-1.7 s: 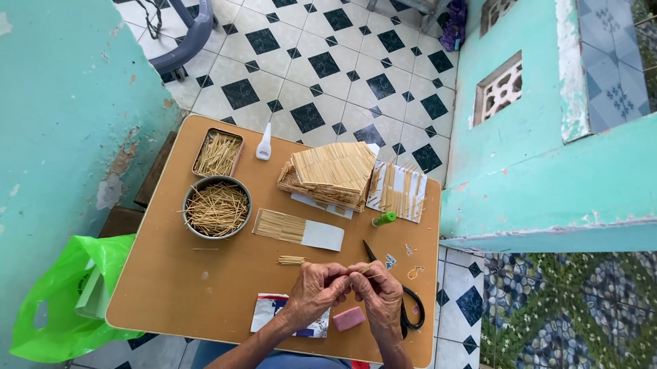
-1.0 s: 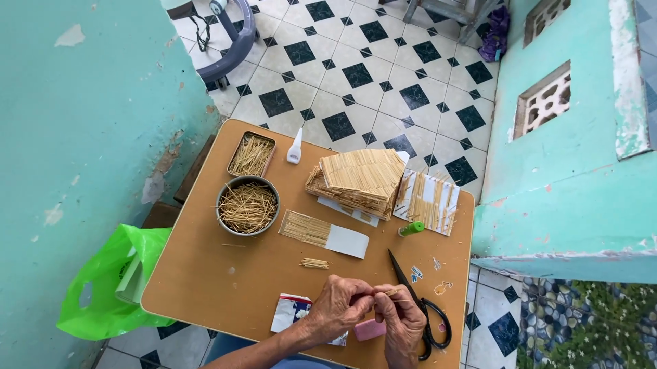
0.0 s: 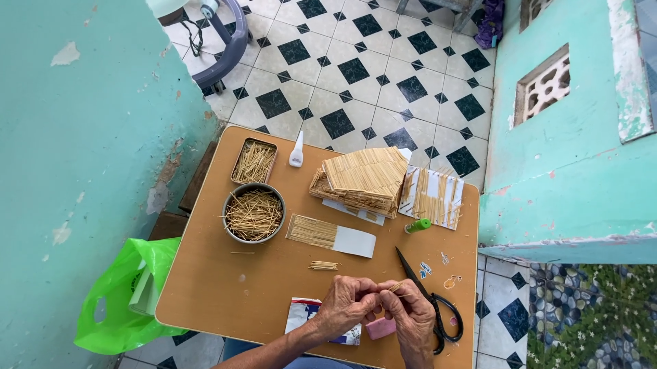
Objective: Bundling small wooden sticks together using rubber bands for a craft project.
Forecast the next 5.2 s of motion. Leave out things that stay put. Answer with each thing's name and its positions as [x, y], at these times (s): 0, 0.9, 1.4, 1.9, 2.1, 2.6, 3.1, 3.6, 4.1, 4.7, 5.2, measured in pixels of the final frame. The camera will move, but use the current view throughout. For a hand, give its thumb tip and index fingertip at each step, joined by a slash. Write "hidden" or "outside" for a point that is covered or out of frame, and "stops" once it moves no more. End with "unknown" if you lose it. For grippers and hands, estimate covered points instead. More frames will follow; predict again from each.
small bundle of wooden sticks: [380, 290] [383, 272] [380, 266] hidden hidden hidden hidden hidden hidden [375, 251] [378, 250]
left hand: [381, 294]/[388, 298] [379, 282]/[379, 292] [371, 264]/[377, 265] [380, 272]/[379, 270] [378, 268]/[382, 271] [370, 272]/[371, 273] [363, 270]/[364, 270] [362, 277]/[366, 274] [362, 276]/[366, 273] [380, 254]/[379, 251] [382, 244]/[379, 246]
right hand: [385, 293]/[379, 287] [378, 280]/[373, 276] [376, 274]/[375, 269] [366, 279]/[367, 276] [369, 281]/[368, 280] [363, 279]/[364, 273] [363, 277]/[364, 270] [359, 280]/[360, 273] [360, 277]/[360, 274] [367, 264]/[361, 273] [380, 257]/[372, 267]

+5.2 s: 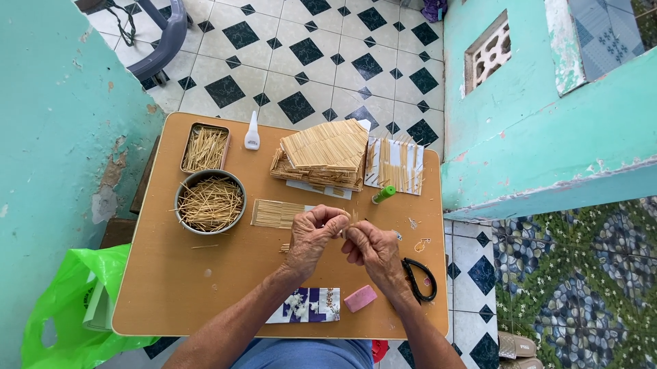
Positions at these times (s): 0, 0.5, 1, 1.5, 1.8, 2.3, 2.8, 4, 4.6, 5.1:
small bundle of wooden sticks: [347, 222] [335, 227] [336, 231] [354, 225] [358, 222] [366, 235] [361, 238] [363, 238] [372, 238] [374, 232]
left hand: [350, 216]/[348, 218] [339, 214]/[340, 214] [340, 217]/[341, 218] [358, 219]/[357, 221] [362, 221]/[358, 217] [369, 232]/[370, 228] [361, 239]/[360, 238] [362, 237]/[361, 239] [374, 235]/[372, 235] [374, 238]/[371, 237]
right hand: [349, 229]/[343, 240] [354, 260]/[359, 260] [344, 272]/[354, 265] [354, 231]/[353, 230] [351, 230]/[353, 230] [358, 234]/[360, 243] [358, 240]/[356, 238] [361, 239]/[358, 239] [363, 245]/[362, 245] [379, 226]/[372, 214]

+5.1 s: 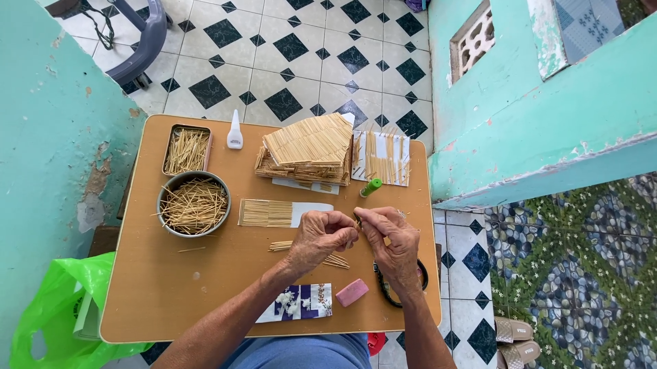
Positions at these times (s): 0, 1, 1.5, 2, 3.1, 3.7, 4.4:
left hand: [359, 231]/[357, 230] [357, 236]/[358, 233] [357, 235]/[356, 232] [357, 238]/[357, 234] [365, 235]/[365, 230] [367, 242]/[368, 235] [369, 221]/[369, 216]
right hand: [363, 219]/[354, 207] [355, 223]/[355, 223] [362, 225]/[356, 222] [358, 224]/[357, 222] [395, 239]/[391, 227] [378, 235]/[368, 224] [359, 238]/[357, 229]

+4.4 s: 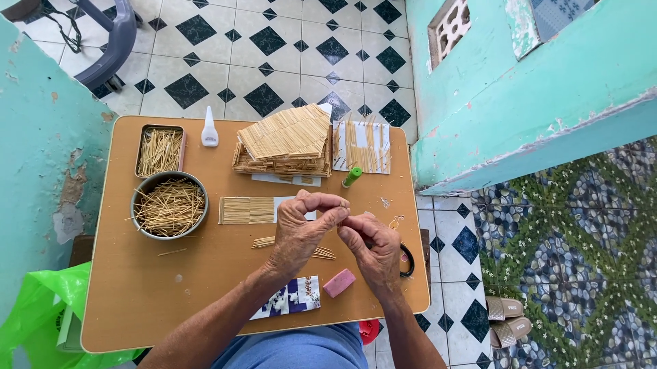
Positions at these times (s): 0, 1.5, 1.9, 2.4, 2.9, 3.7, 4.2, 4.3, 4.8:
left hand: [348, 209]/[348, 204] [350, 216]/[349, 213] [351, 220]/[350, 216] [351, 227]/[353, 220] [354, 227]/[354, 219] [360, 214]/[355, 210] [355, 213]/[351, 210] stops
right hand: [339, 227]/[337, 219] [355, 207]/[350, 201] [354, 210]/[349, 206] [353, 210]/[351, 210] [354, 209]/[354, 209] [358, 230]/[352, 225] [347, 226]/[344, 225] stops

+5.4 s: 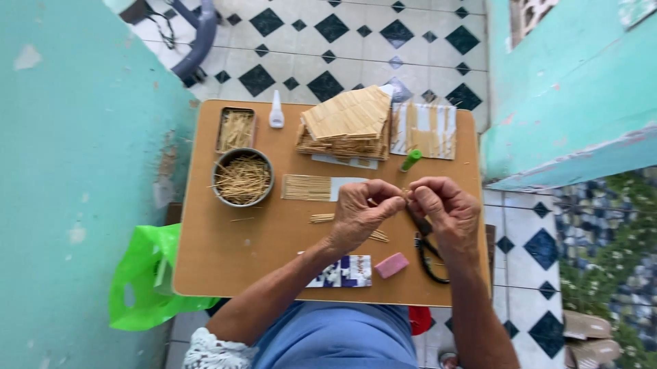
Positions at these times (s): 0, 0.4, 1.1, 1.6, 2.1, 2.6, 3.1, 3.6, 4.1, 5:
small bundle of wooden sticks: [406, 195] [402, 200] [403, 203] [402, 202] [406, 199] [407, 197] [406, 200] [405, 210] [406, 209] [409, 198]
right hand: [419, 186]/[413, 186] [404, 190]/[405, 192] [405, 193]/[405, 199] [406, 188]/[406, 197] [414, 185]/[409, 190] [411, 185]/[414, 192] [417, 188]/[410, 190] [416, 193]/[411, 195] [412, 195]/[415, 199] [413, 190]/[411, 193]

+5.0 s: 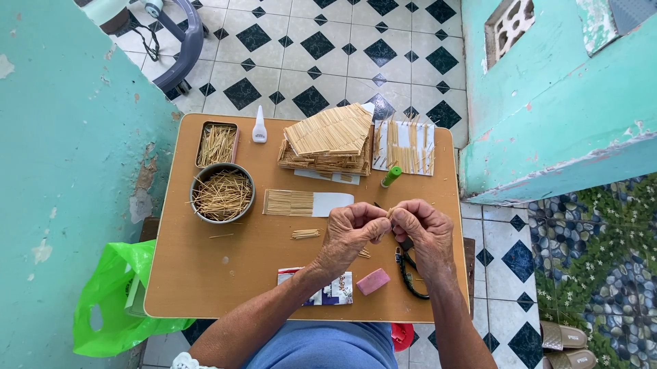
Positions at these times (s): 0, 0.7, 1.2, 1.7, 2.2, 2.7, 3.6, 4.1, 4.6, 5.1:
small bundle of wooden sticks: [389, 215] [377, 213] [371, 211] [373, 206] [368, 205] [369, 204] [372, 209] [382, 211] [384, 214] [390, 220]
left hand: [392, 221]/[390, 217] [377, 215]/[379, 217] [376, 220]/[373, 217] [374, 212]/[374, 213] [372, 210]/[371, 208] [373, 210]/[371, 208] [377, 216]/[376, 213] [385, 223]/[385, 217] [384, 224]/[383, 223] [385, 216]/[386, 217]
right hand: [393, 207]/[392, 210] [384, 207]/[380, 211] [372, 208]/[374, 212] [377, 203]/[373, 204] [370, 200]/[369, 203] [372, 198]/[372, 200] [370, 207]/[372, 204] [380, 204]/[381, 206] [386, 212]/[386, 207] [400, 206]/[398, 206]

